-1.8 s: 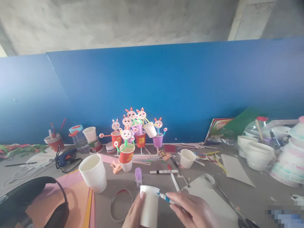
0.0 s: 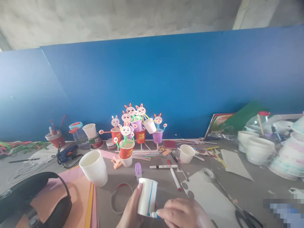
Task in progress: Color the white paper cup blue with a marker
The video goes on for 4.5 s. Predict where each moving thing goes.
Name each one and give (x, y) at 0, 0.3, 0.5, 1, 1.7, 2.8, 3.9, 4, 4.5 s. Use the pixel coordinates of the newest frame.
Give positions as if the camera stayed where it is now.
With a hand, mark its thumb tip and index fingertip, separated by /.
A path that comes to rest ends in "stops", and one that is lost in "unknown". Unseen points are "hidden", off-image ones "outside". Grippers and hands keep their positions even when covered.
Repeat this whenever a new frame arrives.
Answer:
white paper cup with blue coloring: (147, 198) (147, 197) (151, 204) (149, 199) stops
blue marker with white barrel: hidden (160, 209) (166, 194) (161, 209) (164, 205) (166, 197) (162, 220) (161, 216) (163, 209)
left hand: (142, 182)/(151, 191) (140, 182)/(152, 192) (142, 185)/(156, 189) (143, 183)/(153, 195) (143, 184)/(151, 193) (144, 183)/(152, 193) (143, 182)/(151, 193) (142, 182)/(152, 197) (144, 183)/(153, 195)

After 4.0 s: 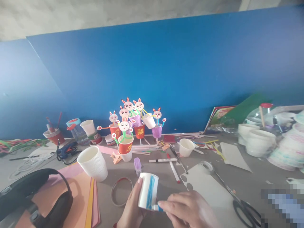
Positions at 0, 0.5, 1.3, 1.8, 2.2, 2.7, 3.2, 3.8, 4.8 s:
blue marker with white barrel: (161, 208) (162, 201) (167, 186) (163, 205) (161, 210) (162, 202) (161, 215) (162, 217) (162, 209)
left hand: (142, 176)/(152, 190) (143, 177)/(153, 188) (143, 176)/(155, 188) (143, 177)/(153, 187) (141, 175)/(153, 188) (141, 176)/(150, 186) (141, 176)/(151, 188) (141, 179)/(152, 186) (144, 179)/(156, 182)
right hand: (169, 207)/(157, 206) (171, 199)/(159, 197) (175, 192)/(163, 187) (171, 201)/(160, 201) (169, 204)/(158, 205) (170, 206)/(158, 204) (169, 211)/(158, 210) (168, 213)/(159, 214) (170, 206)/(158, 206)

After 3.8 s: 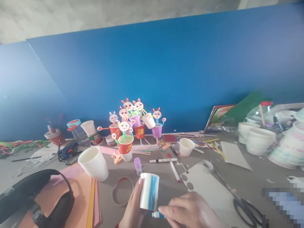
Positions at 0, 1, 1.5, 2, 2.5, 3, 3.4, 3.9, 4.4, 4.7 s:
blue marker with white barrel: (162, 215) (162, 208) (163, 204) (162, 206) (161, 214) (166, 187) (166, 188) (160, 209) (161, 207) (163, 201)
left hand: (141, 178)/(152, 185) (144, 178)/(157, 182) (143, 178)/(157, 183) (143, 178)/(153, 187) (142, 178)/(153, 183) (143, 176)/(158, 187) (144, 176)/(159, 191) (142, 176)/(153, 192) (142, 176)/(154, 194) (142, 176)/(154, 190)
right hand: (168, 212)/(159, 213) (170, 205)/(158, 205) (170, 204)/(159, 201) (169, 207)/(158, 208) (167, 213)/(158, 215) (174, 190)/(163, 185) (173, 194)/(161, 189) (168, 205)/(159, 205) (167, 208)/(157, 208) (170, 203)/(159, 200)

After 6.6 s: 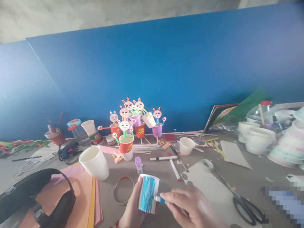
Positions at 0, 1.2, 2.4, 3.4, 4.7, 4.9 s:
blue marker with white barrel: (163, 201) (167, 187) (163, 209) (162, 216) (167, 186) (163, 199)
left hand: (142, 174)/(153, 190) (144, 174)/(158, 194) (143, 174)/(155, 190) (141, 174)/(150, 191) (143, 174)/(158, 180) (143, 174)/(157, 185)
right hand: (171, 202)/(161, 202) (173, 192)/(163, 189) (170, 204)/(160, 204) (170, 210)/(161, 213) (174, 190)/(164, 185) (171, 198)/(162, 198)

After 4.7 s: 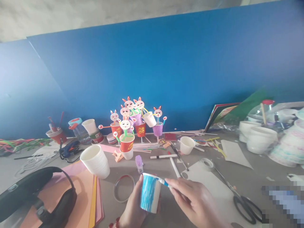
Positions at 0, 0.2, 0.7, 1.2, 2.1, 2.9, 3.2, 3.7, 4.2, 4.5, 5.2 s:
blue marker with white barrel: (168, 185) (164, 198) (167, 186) (163, 209) (167, 184) (167, 184) (165, 189) (161, 211) (165, 195) (167, 184) (166, 186)
left hand: (144, 173)/(158, 179) (144, 173)/(157, 184) (144, 174)/(155, 187) (142, 172)/(152, 186) (144, 173)/(156, 187) (144, 173)/(155, 187) (143, 172)/(152, 186) (142, 172)/(150, 184) (142, 172)/(152, 185) (144, 172)/(156, 189) (144, 174)/(154, 187)
right hand: (175, 188)/(165, 184) (172, 196)/(163, 196) (173, 191)/(163, 187) (169, 204)/(160, 205) (175, 187)/(165, 183) (173, 190)/(164, 188) (172, 196)/(162, 195) (168, 206)/(158, 207) (172, 198)/(161, 195) (175, 188)/(165, 184) (173, 191)/(164, 189)

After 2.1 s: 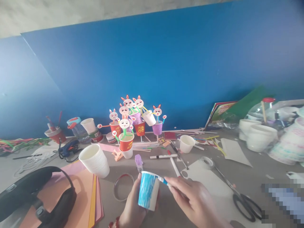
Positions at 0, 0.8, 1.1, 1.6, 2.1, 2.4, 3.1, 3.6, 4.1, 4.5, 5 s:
blue marker with white barrel: (167, 183) (166, 183) (164, 188) (161, 209) (165, 194) (167, 183) (166, 184) (161, 203) (160, 205) (160, 216) (166, 182)
left hand: (144, 172)/(155, 186) (144, 172)/(155, 186) (143, 171)/(152, 185) (142, 171)/(149, 182) (142, 171)/(151, 184) (144, 171)/(156, 188) (143, 172)/(154, 186) (143, 171)/(151, 184) (143, 171)/(149, 183) (142, 170)/(152, 187) (144, 172)/(156, 185)
right hand: (174, 186)/(165, 182) (173, 189)/(164, 187) (172, 195)/(162, 193) (167, 205)/(158, 206) (171, 197)/(161, 194) (174, 186)/(165, 183) (173, 190)/(163, 188) (169, 203)/(158, 203) (168, 204)/(158, 205) (166, 210)/(158, 215) (173, 187)/(164, 184)

